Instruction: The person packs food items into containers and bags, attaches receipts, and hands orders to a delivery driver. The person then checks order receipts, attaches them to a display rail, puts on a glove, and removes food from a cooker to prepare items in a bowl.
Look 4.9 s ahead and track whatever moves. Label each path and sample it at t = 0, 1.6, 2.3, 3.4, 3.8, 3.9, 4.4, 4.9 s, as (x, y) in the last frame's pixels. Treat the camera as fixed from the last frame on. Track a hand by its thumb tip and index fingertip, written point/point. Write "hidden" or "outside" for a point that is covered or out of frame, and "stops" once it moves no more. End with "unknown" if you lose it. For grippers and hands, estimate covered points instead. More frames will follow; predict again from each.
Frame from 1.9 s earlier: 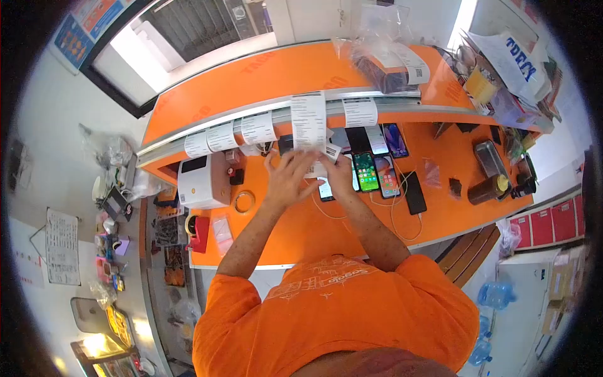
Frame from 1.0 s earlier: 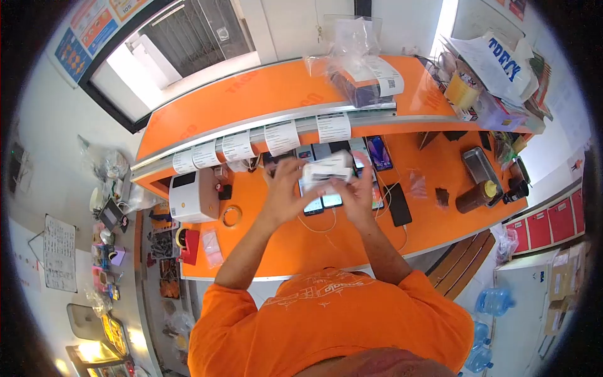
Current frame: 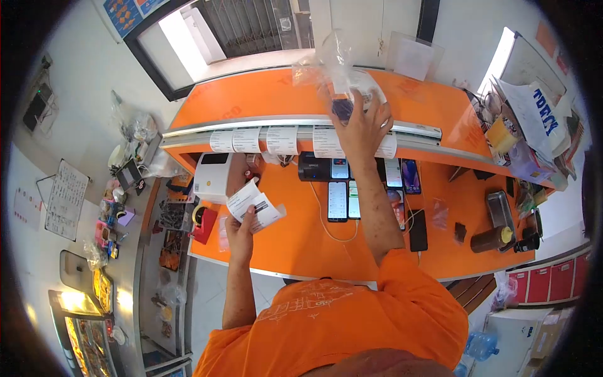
long order receipt: (251, 204) (149, 329) (117, 362) (112, 326) (108, 323) (107, 324) (87, 336) hidden
short order receipt: hidden (143, 311) (116, 351) (111, 326) (104, 321) (102, 321) hidden hidden
white order receipt: hidden hidden (57, 332) (57, 332) (61, 332) (62, 331) (81, 364) hidden
left hand: (249, 208)/(251, 202) (138, 335)/(140, 325) (119, 366)/(113, 366) (70, 347)/(65, 344) (60, 327)/(58, 328) (60, 325)/(57, 325) (80, 357)/(75, 354) unknown
right hand: (335, 116)/(352, 94) (137, 308)/(135, 306) (117, 355)/(119, 352) (109, 327)/(107, 324) (105, 323)/(104, 322) (103, 324)/(102, 322) (88, 342)/(85, 338) unknown

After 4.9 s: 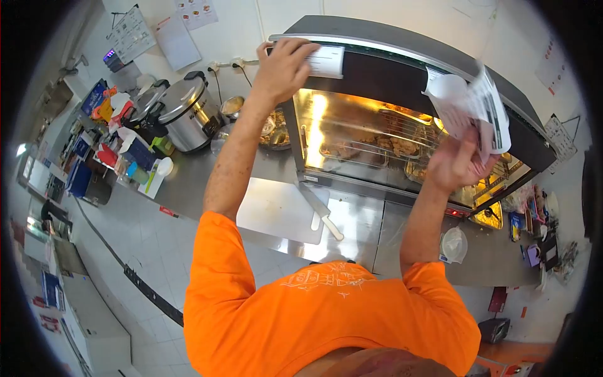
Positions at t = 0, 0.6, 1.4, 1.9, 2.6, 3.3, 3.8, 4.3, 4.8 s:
long order receipt: (482, 113) (352, 84) (382, 83) (385, 79) (384, 76) (384, 76) (384, 76) (382, 90) (381, 90)
short order receipt: hidden (366, 92) (400, 93) (429, 116) (479, 152) (427, 88) (420, 80) stops
curled order receipt: (441, 85) (441, 85) (441, 85) (441, 85) (472, 100) (466, 99) stops
white order receipt: (429, 129) (333, 55) hidden hidden hidden hidden hidden hidden hidden
small order receipt: (320, 60) (292, 58) stops
left hand: (306, 65)/(316, 48) (328, 70)/(337, 43) (354, 74)/(370, 51) stops
right hand: (464, 122)/(477, 111) (360, 84)/(361, 79) (397, 74)/(394, 69) (432, 98)/(434, 79) (479, 116)/(481, 90) (430, 66)/(441, 75) (426, 74)/(437, 74) (394, 106)/(408, 105) (389, 109)/(401, 110)

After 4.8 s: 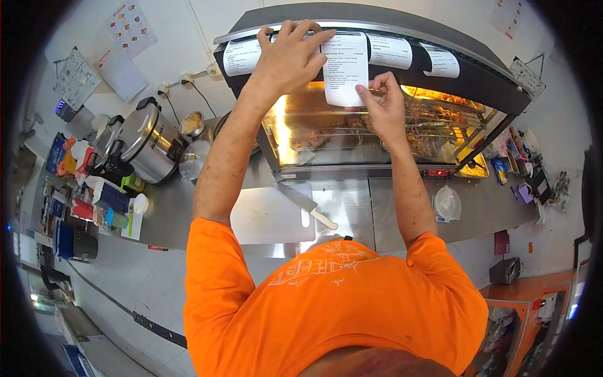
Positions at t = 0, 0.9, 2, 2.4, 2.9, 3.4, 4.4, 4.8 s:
left hand: (314, 54)/(328, 34) (315, 56)/(327, 34) (318, 55)/(331, 33) (315, 55)/(330, 33) (318, 57)/(331, 34) (319, 53)/(329, 32) (321, 46)/(325, 29) (330, 45)/(325, 33)
right hand: (359, 87)/(372, 86) (354, 88)/(366, 86) (358, 92)/(370, 91) (356, 89)/(368, 90) (356, 90)/(368, 92) (355, 90)/(363, 90) stops

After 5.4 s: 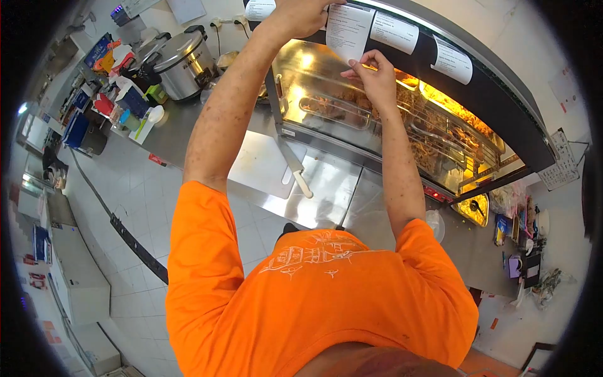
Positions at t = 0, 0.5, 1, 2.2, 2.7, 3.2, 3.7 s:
left hand: (328, 9)/(339, 2) (322, 18)/outside (308, 141)/(311, 126) (261, 229)/(254, 225) (265, 242)/(261, 232) (237, 205)/(230, 198) (157, 196)/(157, 190)
right hand: (352, 61)/(360, 63) (369, 112)/(373, 111) (438, 236)/(442, 233) (264, 194)/(249, 195) (287, 198)/(276, 193) (248, 160)/(243, 164) (164, 159)/(161, 167)

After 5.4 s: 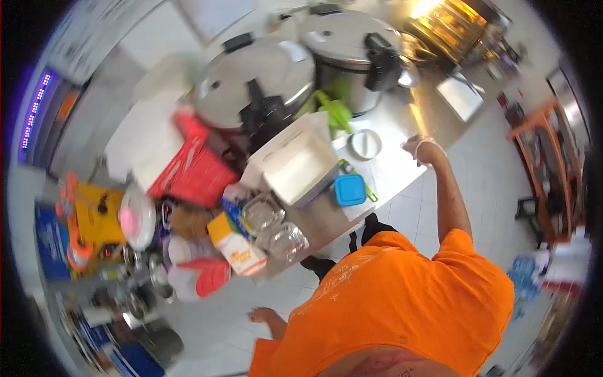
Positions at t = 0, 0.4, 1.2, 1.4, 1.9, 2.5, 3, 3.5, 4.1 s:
round steel lid: (406, 74) (399, 70) (426, 102) stops
steel bowl with red spoon: hidden hidden (399, 70) (397, 73) (406, 99) (398, 137) stops
small pink bowl: (130, 221) (130, 221) (130, 221) (130, 221) (130, 221) (130, 221) (127, 220) (169, 207) (191, 219)
white rice container lid: (138, 219) (138, 219) (138, 219) (138, 219) (138, 219) (138, 219) (138, 219) (132, 221) (113, 177)
left hand: (258, 309)/(254, 311) (327, 253)/(329, 255) (366, 241)/(370, 246) (372, 249)/(370, 252) (323, 255)/(321, 258) (136, 266)/(131, 264) (132, 239)/(124, 232) (127, 239)/(116, 223) (93, 164)/(95, 169)
right hand: (403, 148)/(408, 151) (414, 69)/(409, 60) (426, 94)/(429, 97) (411, 77)/(411, 79) (423, 105)/(422, 107) (334, 143)/(330, 130) (126, 231)/(126, 217) (167, 220)/(163, 209) (193, 225)/(189, 212)

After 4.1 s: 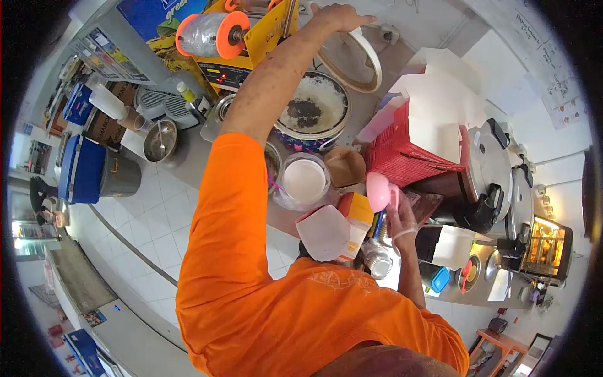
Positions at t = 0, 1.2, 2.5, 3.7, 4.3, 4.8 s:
curled order receipt: hidden hidden hidden (522, 290) (537, 302) (562, 285)
small pink bowl: (380, 191) (302, 78) hidden hidden hidden hidden
white rice container lid: (347, 52) (326, 98) hidden hidden hidden hidden
left hand: (370, 24)/(350, 23) (309, 116)/(284, 99) (465, 329)/(468, 321) (523, 288)/(518, 286) (535, 300)/(537, 298) (563, 287)/(564, 286)
right hand: (389, 206)/(395, 191) (325, 99)/(329, 79) (463, 332)/(464, 327) (500, 346)/(498, 344) (499, 328)/(498, 328) (512, 314)/(511, 314)

